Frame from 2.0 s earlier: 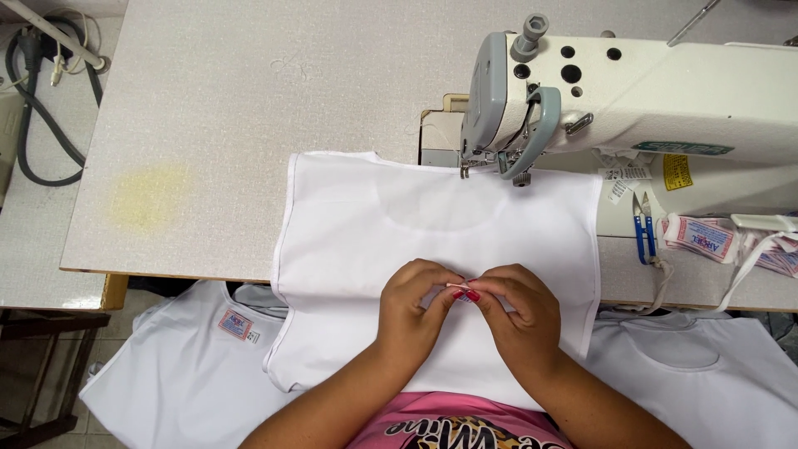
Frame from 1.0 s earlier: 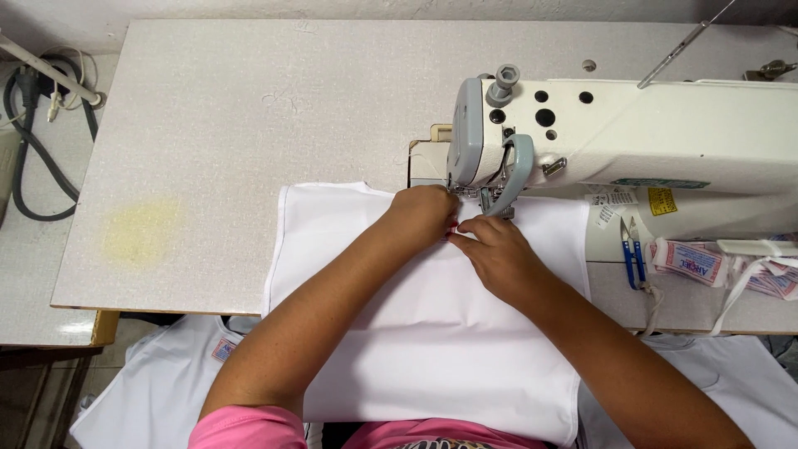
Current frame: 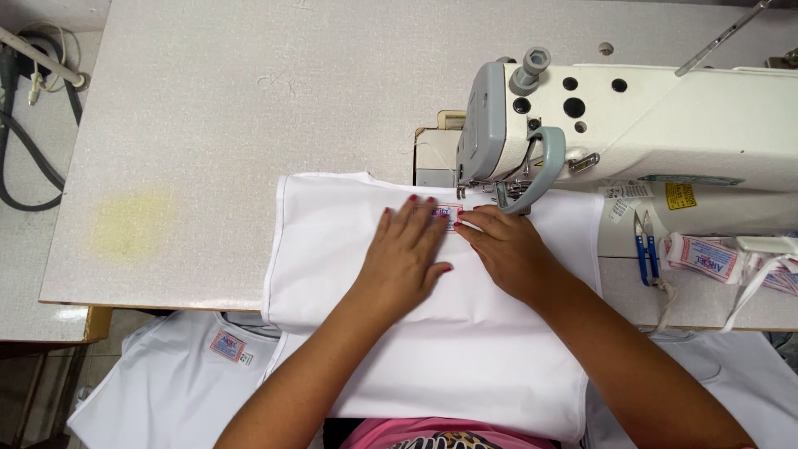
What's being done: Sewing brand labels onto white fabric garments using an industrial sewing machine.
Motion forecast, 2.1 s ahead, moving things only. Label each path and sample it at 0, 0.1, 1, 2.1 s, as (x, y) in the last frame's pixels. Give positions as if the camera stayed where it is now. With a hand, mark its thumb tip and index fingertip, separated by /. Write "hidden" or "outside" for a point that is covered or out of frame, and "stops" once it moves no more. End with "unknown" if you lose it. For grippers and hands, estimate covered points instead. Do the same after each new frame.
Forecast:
white sleeveless garment: (430, 303) (430, 302) (434, 290) (443, 289)
red and blue brand label: (445, 217) (446, 214) (444, 203) (435, 203)
left hand: (453, 263)/(444, 217) (456, 266)/(448, 218) (455, 254)/(449, 206) (489, 375)/(494, 360)
right hand: (476, 240)/(454, 225) (476, 240)/(454, 226) (480, 233)/(455, 211) (650, 203)/(642, 191)

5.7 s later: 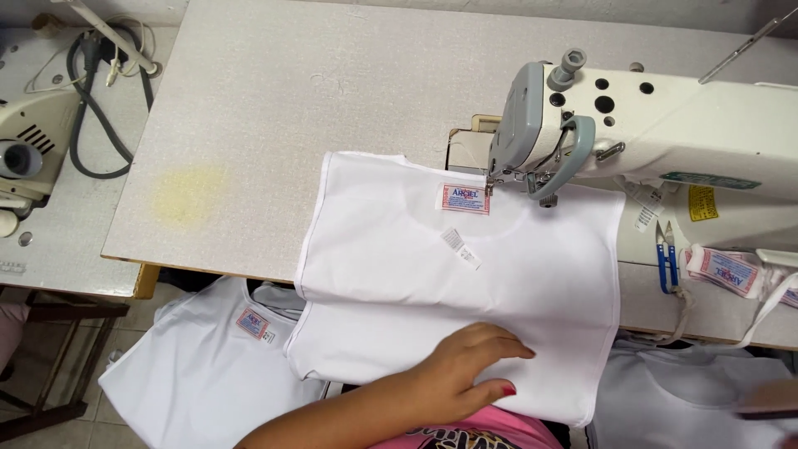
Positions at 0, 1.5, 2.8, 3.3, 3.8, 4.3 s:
black smartphone: (767, 409) (56, 276) (224, 293) (52, 278) (69, 254) (70, 254)
left hand: (514, 384)/(531, 354) (17, 307)/(22, 284) (179, 308)/(196, 288) (6, 292)/(24, 282) (51, 280)/(39, 268) (36, 241)/outside

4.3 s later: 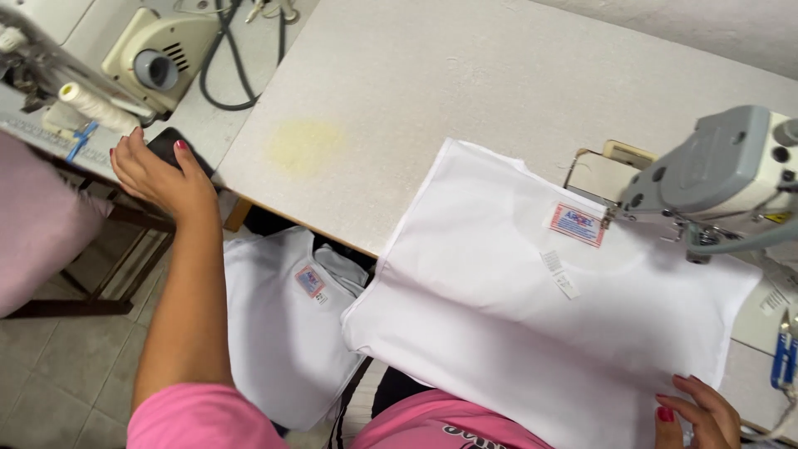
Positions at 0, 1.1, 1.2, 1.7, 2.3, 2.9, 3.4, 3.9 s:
red and blue brand label: (577, 224) (577, 224) (577, 224) (577, 224) (577, 224) (577, 224) (594, 234) (588, 234)
small white size tag: (560, 274) (580, 321) (574, 320) (573, 332) (580, 334) (603, 323) (616, 244) (617, 239)
left hand: (180, 147)/(145, 132) (576, 310)/(567, 312) (580, 316)/(570, 318) (586, 342)/(581, 312) (582, 330)/(592, 319) (607, 316)/(625, 305) (593, 258)/(607, 234) (589, 262)/(603, 242)
right hand: (668, 405)/(660, 397) (605, 328)/(595, 304) (596, 326)/(588, 306) (598, 328)/(596, 321) (596, 339)/(603, 328) (621, 331)/(626, 321) (625, 247)/(646, 234) (620, 242)/(633, 232)

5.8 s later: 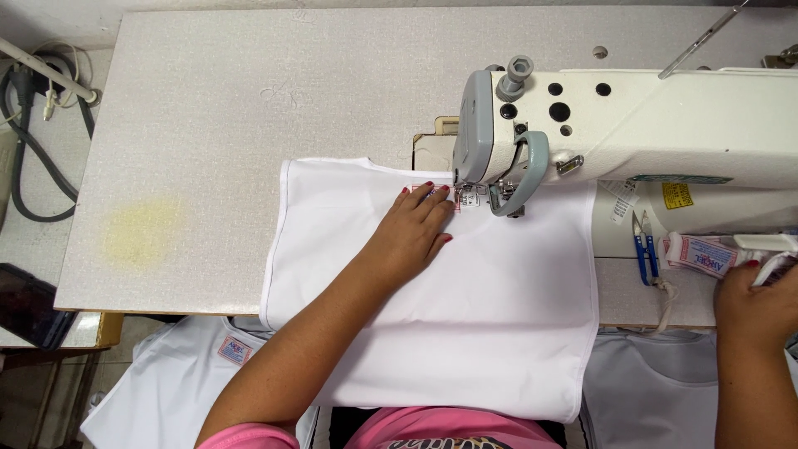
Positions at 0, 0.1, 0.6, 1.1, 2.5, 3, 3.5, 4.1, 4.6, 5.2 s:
white sleeveless garment: (433, 289) (433, 289) (432, 286) (431, 279) (430, 291) (435, 296) (482, 307) (474, 305) (472, 297) (486, 277)
red and blue brand label: (434, 196) (434, 194) (435, 192) (434, 184) (441, 201) (447, 211) (497, 241) (473, 245) (478, 241) (475, 223)
small white size tag: (470, 198) (470, 198) (470, 198) (470, 198) (470, 198) (470, 198) (533, 241) (520, 241) (510, 241) hidden
left hand: (448, 236)/(452, 207) (448, 234)/(449, 207) (449, 231)/(451, 205) (447, 218)/(450, 194) (444, 242)/(459, 212) (447, 257)/(462, 225) (489, 263)/(496, 233) (449, 234)/(463, 232) (452, 238)/(460, 229) (446, 226)/(454, 218)
right hand: (758, 273)/(783, 261) (761, 274)/(784, 259) (760, 275)/(781, 257) (760, 274)/outside unknown

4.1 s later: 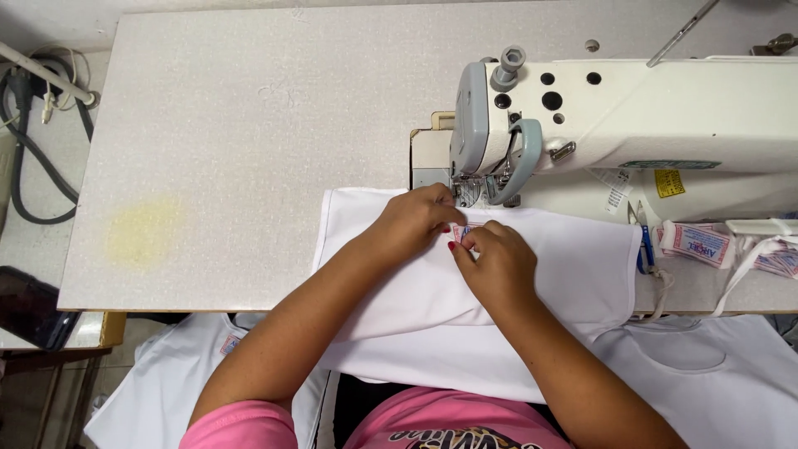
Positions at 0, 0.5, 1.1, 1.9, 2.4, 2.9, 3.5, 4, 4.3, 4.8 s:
white sleeveless garment: (474, 293) (471, 286) (485, 266) (477, 266) stops
red and blue brand label: (471, 234) (477, 232) (473, 214) (470, 210) stops
left hand: (448, 225)/(461, 222) (451, 228)/(459, 219) (445, 217)/(453, 209) (443, 207)/(453, 199) (442, 205)/(451, 200) (451, 204)/(454, 205) (453, 200)/(450, 204) (436, 216)/(450, 208) (444, 206)/(452, 204) (452, 201)/(453, 203)
right hand: (459, 247)/(470, 247) (497, 260)/(524, 228) (485, 239)/(492, 219) (454, 228)/(468, 218) (459, 225)/(466, 219) (456, 226)/(470, 215) (462, 225)/(462, 218) (476, 230)/(466, 212) (467, 232)/(469, 213) (469, 222)/(472, 215)

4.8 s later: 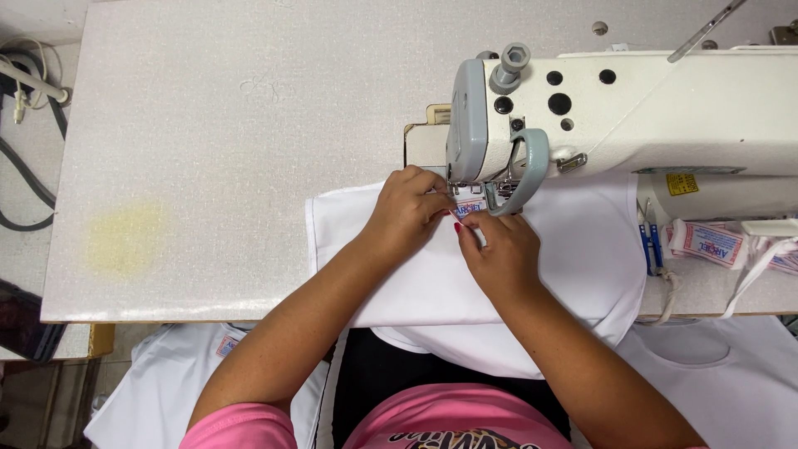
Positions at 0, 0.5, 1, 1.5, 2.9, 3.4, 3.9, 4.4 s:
red and blue brand label: (469, 210) (468, 211) (467, 212) (468, 209) (470, 198) (474, 201) (471, 200) (469, 193)
left hand: (448, 205)/(449, 207) (452, 202)/(446, 209) (447, 212)/(445, 214) (437, 237)/(454, 213) (438, 226)/(457, 207) (438, 225)/(458, 215) (435, 224)/(455, 215) (436, 217)/(455, 207)
right hand: (466, 227)/(469, 219) (459, 228)/(459, 221) (459, 239)/(453, 228) (468, 251)/(452, 221) (487, 248)/(480, 215) (733, 241)/(790, 215) (735, 245)/outside (738, 256)/outside

